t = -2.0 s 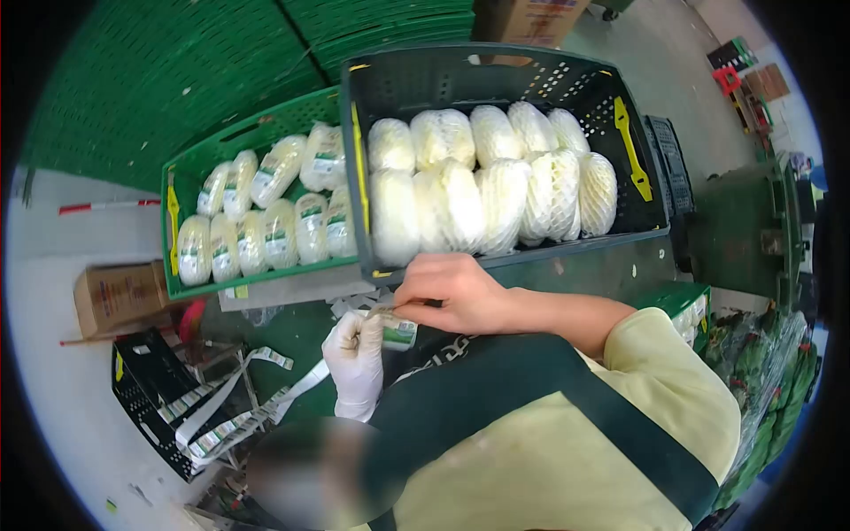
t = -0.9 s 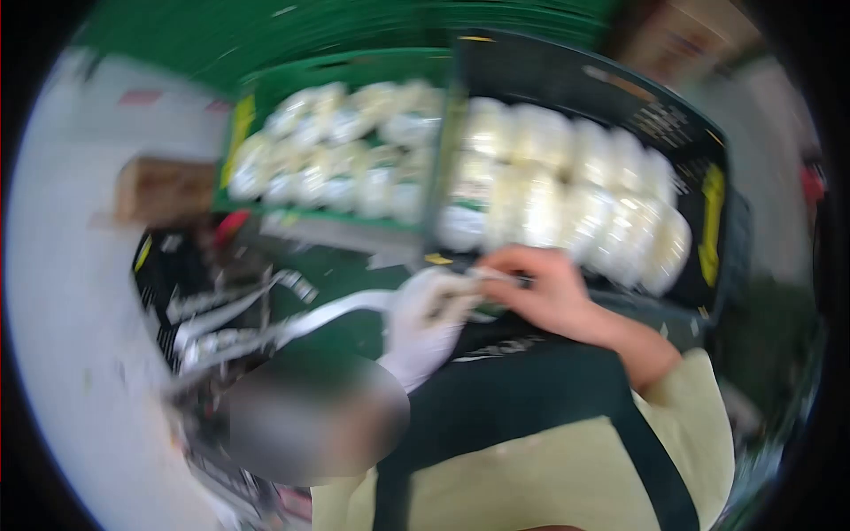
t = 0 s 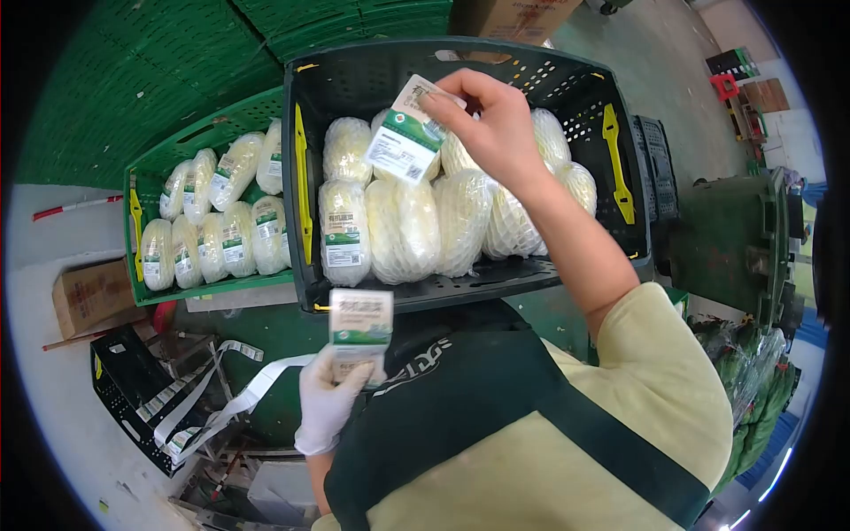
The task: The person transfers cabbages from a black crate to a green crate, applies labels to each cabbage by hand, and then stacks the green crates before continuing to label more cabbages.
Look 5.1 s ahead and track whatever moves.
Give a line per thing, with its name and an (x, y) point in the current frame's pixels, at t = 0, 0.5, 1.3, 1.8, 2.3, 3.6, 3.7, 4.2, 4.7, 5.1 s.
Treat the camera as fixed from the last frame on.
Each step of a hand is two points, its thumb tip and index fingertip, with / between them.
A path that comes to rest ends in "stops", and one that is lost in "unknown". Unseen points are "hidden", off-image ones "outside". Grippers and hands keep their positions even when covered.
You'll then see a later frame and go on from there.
long strip of product labels: (359, 332) (348, 322) (409, 323) (404, 297) (416, 307) (249, 456) (240, 464) (206, 480) (166, 474) (195, 443)
green and white label sticker: (412, 129) (397, 231) (397, 231) (397, 231) (397, 231) hidden hidden hidden hidden hidden
left hand: (369, 366)/(363, 348) (363, 352)/(358, 334) (393, 306)/(387, 307) (401, 302)/(398, 301) (423, 330)/(412, 303) (261, 468)/(263, 461) (249, 475)/(251, 468) (245, 493)/(244, 488) (226, 499)/(223, 494) (223, 479)/(222, 472)
right hand: (422, 106)/(427, 102) (370, 276)/(360, 244) (416, 310)/(417, 294) (424, 304)/(423, 290) (439, 261)/(441, 254) (198, 422)/(194, 412) (188, 428)/(183, 419) (164, 466)/(166, 462) (159, 478)/(160, 472) (241, 423)/(238, 403)

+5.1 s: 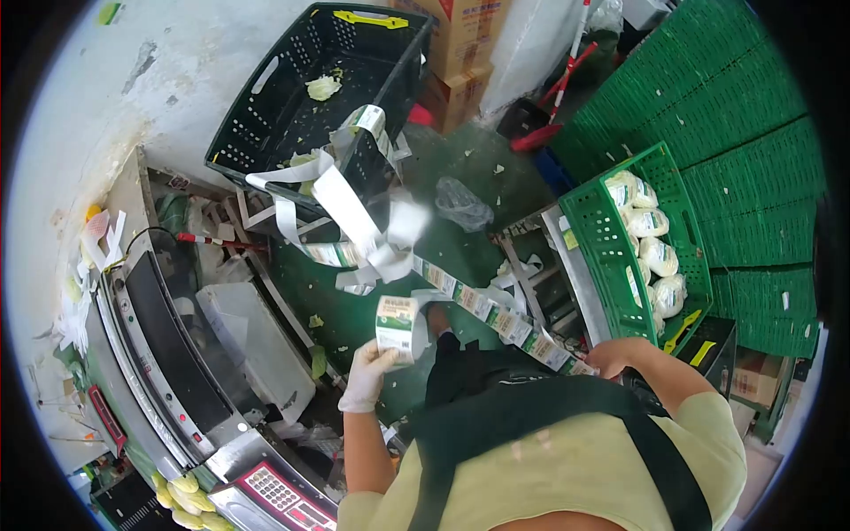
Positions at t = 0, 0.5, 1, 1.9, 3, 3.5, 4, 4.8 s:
long strip of product labels: (405, 265) (509, 282) (545, 305) (666, 404) (682, 416) (584, 374) (545, 377) (695, 438)
left hand: (396, 352)/(401, 342) (348, 355)/(351, 348) (400, 494)/(396, 494) (565, 358)/(567, 354) (394, 394)/(390, 353) (408, 442)/(409, 439) (524, 405)/(526, 394) (686, 446)/(685, 443)
right hand: (597, 388)/(599, 370) (750, 318)/(742, 301) (689, 382)/(674, 378) unknown

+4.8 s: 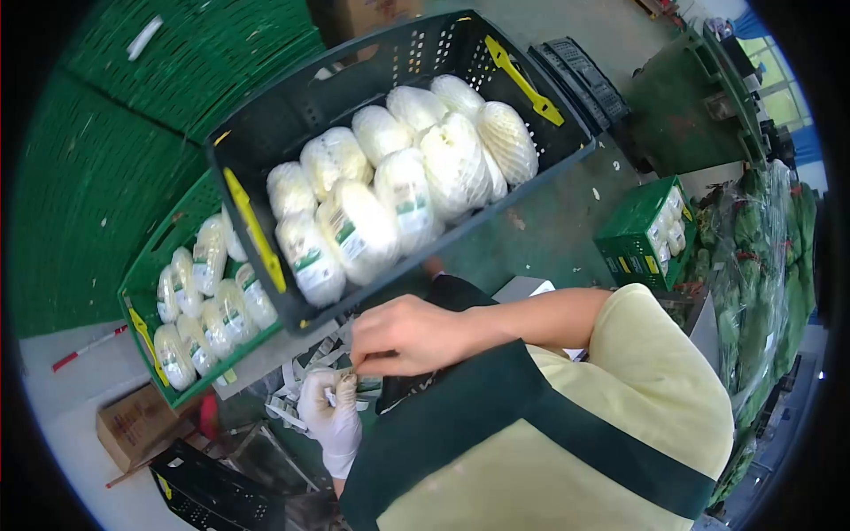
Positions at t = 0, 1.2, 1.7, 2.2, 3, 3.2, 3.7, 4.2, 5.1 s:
long strip of product labels: (325, 372) (434, 274) (449, 261) (407, 273) (396, 312) (364, 333) (271, 407) (260, 412) (275, 390)
left hand: (352, 373)/(346, 378) (461, 248)/(446, 232) (483, 209)/(468, 202) (435, 251)/(429, 243) (391, 317)/(351, 285) (356, 331)/(326, 313) (238, 425)/(232, 420) (250, 413)/(245, 409) (259, 379)/(255, 375)
right hand: (367, 369)/(365, 361) (465, 208)/(447, 193) (484, 184)/(480, 176) (514, 128)/(502, 121) (379, 289)/(368, 277) (359, 325)/(346, 317) (243, 422)/(249, 416) (263, 391)/(264, 384) (303, 382)/(305, 376)

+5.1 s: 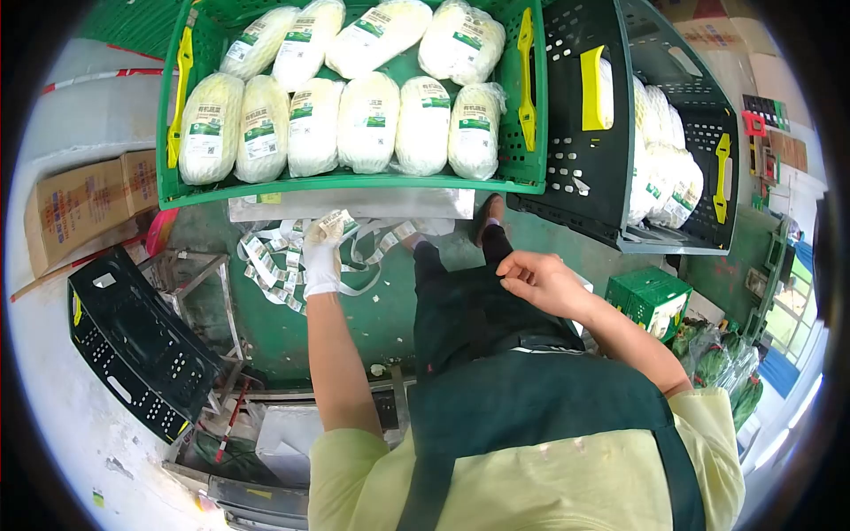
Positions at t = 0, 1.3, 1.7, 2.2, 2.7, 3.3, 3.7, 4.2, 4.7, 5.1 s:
long strip of product labels: (319, 242) (313, 262) (308, 255) (328, 253) (319, 257) (308, 262) stops
wrapped cabbage: (597, 160) (597, 160) (597, 160) (597, 160) (580, 168) (613, 150) hidden (264, 117) (280, 124) (259, 124)
wrapped cabbage twin pack: (643, 186) (643, 186) (643, 186) (643, 186) (626, 177) (646, 177) (776, 92) (343, 116) (352, 121) (353, 121)
green and white label sticker: (623, 170) (623, 170) (623, 170) (623, 170) (616, 170) (637, 193) (781, 147) (348, 118) (359, 120) (357, 118)
left hand: (338, 224)/(335, 216) (368, 258)/(364, 251) (323, 218)/(322, 219) (333, 204)/(300, 199) (595, 136)/(577, 110) (628, 155)/(632, 121) unknown
right hand: (507, 284)/(505, 275) (412, 284)/(413, 273) (481, 273)/(480, 265) (703, 253)/(690, 246) (626, 141)/(626, 142) (654, 168)/(668, 142) unknown

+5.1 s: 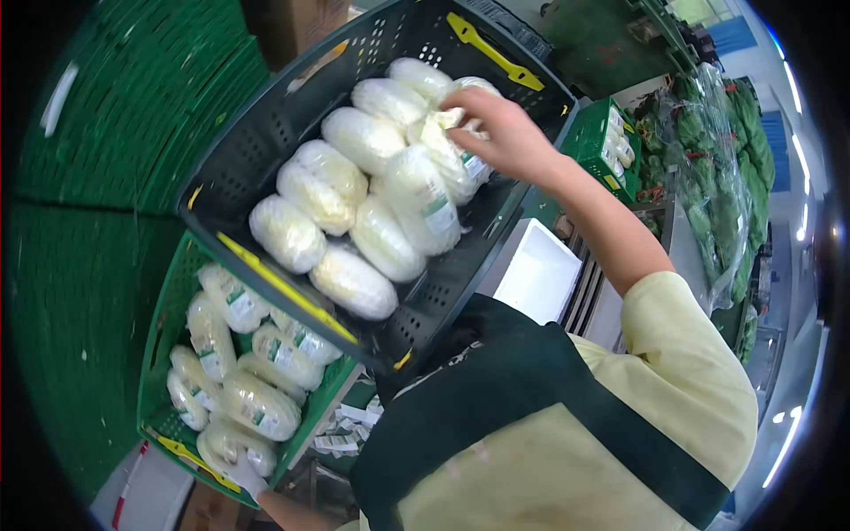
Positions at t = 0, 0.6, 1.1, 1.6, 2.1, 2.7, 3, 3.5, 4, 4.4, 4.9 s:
wrapped cabbage: (422, 199) (422, 199) (422, 199) (426, 199) (178, 490) (155, 469) (174, 417) (170, 418) (170, 434) stops
netted cabbage twin pack: (454, 157) (454, 157) (454, 157) (456, 147) (201, 380) (283, 361) (273, 373) stops
netted cabbage: (478, 101) (478, 101) (478, 101) (478, 101) (478, 101) (478, 101) (478, 101) (478, 101) (474, 118) (472, 78) (140, 373)
left hand: (242, 447)/(214, 450) (254, 432)/(213, 435) (212, 392)/(170, 378) (444, 182)/(406, 177) outside/(152, 496) (150, 464)/(140, 463) (169, 414)/(157, 407) (158, 420)/(138, 425) (369, 309)/(350, 267) (397, 374)/(390, 352) (260, 468)/(232, 468)
right hand: (451, 136)/(444, 111) (499, 156)/(491, 141) (475, 116)/(469, 86) (451, 137)/(441, 115) (192, 382)/(176, 297) (257, 351)/(263, 312) (238, 398)/(203, 371) (494, 160)/(489, 127) (456, 113)/(440, 73) (482, 81)/(461, 33) (115, 361)/(105, 270)

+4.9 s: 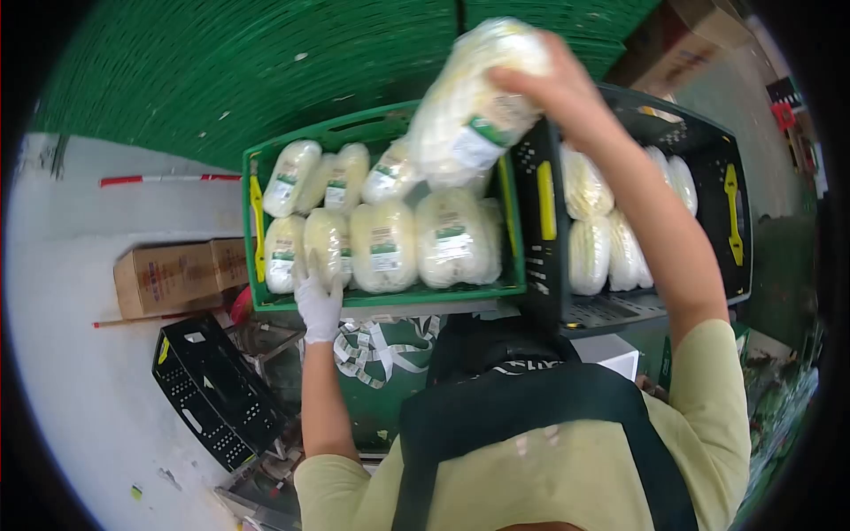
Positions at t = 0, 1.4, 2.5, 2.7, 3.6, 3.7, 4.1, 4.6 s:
netted cabbage: (478, 104) (329, 169) stops
left hand: (337, 279)/(316, 253) (307, 259)/(296, 243) (290, 234)/(284, 205) (289, 271)/(287, 244) (431, 265)/(437, 233) (439, 270)/(440, 238) (350, 250)/(302, 232) (344, 255)/(304, 233)
right hand: (491, 73)/(523, 42) (458, 243)/(462, 198) (488, 248)/(484, 215) (486, 249)/(483, 217) (477, 250)/(481, 216) (455, 229)/(480, 196) (442, 217)/(478, 208) (437, 218)/(455, 202)

